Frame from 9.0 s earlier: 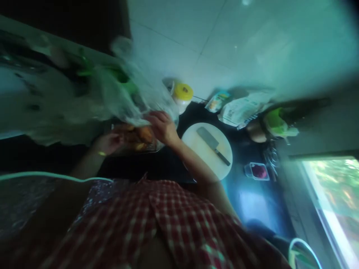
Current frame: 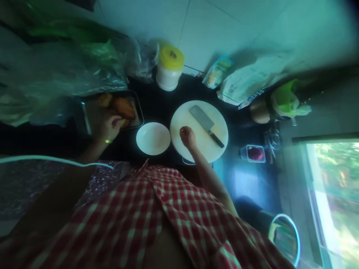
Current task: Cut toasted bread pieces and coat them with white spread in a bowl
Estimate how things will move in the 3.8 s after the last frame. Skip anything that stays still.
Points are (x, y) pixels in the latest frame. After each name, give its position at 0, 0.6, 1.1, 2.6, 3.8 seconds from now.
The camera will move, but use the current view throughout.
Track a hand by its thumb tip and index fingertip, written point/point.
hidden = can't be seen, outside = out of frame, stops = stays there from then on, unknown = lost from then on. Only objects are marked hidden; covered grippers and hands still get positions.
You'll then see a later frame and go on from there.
cleaver with black handle: (205, 124) (206, 123) (205, 120) (199, 128) (195, 134)
toasted bread roll: (125, 108) (132, 110) hidden (187, 140) (187, 138)
left hand: (119, 122)/(121, 119) (127, 112)/(136, 102) unknown
right hand: (180, 132)/(177, 131) (208, 136)/(209, 130) (209, 131)/(206, 130) (205, 147)/(199, 143) (204, 155)/(198, 149)

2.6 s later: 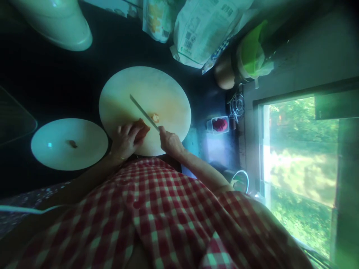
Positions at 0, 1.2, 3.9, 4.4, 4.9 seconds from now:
cleaver with black handle: (147, 115) (141, 126) (139, 138) (137, 123) (129, 133)
toasted bread roll: (139, 131) (136, 130) (135, 135) (137, 138) (134, 137)
left hand: (142, 136)/(141, 126) (139, 135)/(138, 127) (135, 138)/(134, 135) (135, 138)/(133, 135) (135, 139)/(133, 139)
right hand: (162, 137)/(155, 131) (162, 147)/(155, 141) (158, 157)/(155, 149) (156, 140)/(149, 134) (151, 149)/(144, 142)

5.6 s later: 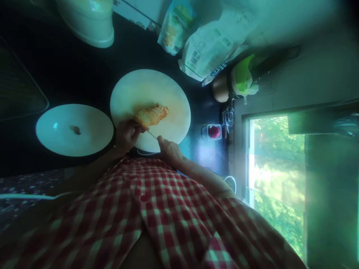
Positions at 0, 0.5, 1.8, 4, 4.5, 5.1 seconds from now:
cleaver with black handle: (146, 129) (133, 109) (147, 109) (182, 124) (182, 119) (181, 113)
toasted bread roll: (140, 126) (142, 123) (140, 127) (91, 132) (84, 130) (84, 130)
left hand: (140, 128)/(137, 129) (140, 125)/(140, 123) (143, 126)/(136, 121) (92, 130)/(76, 120) (71, 121)/(54, 106) (161, 119)/(162, 101)
right hand: (160, 147)/(157, 142) (150, 127)/(146, 123) (153, 125)/(153, 123) (181, 132)/(181, 132) unknown

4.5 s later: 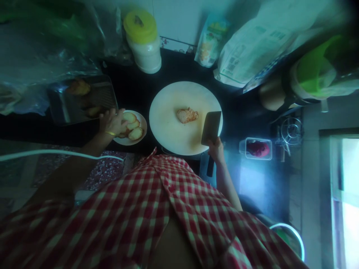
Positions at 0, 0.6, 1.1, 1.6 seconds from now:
cleaver with black handle: (212, 127) (212, 120) (204, 123) (207, 127)
left hand: (128, 121)/(123, 111) (190, 125)/(193, 109) (178, 119)/(177, 116) (135, 132)/(128, 122)

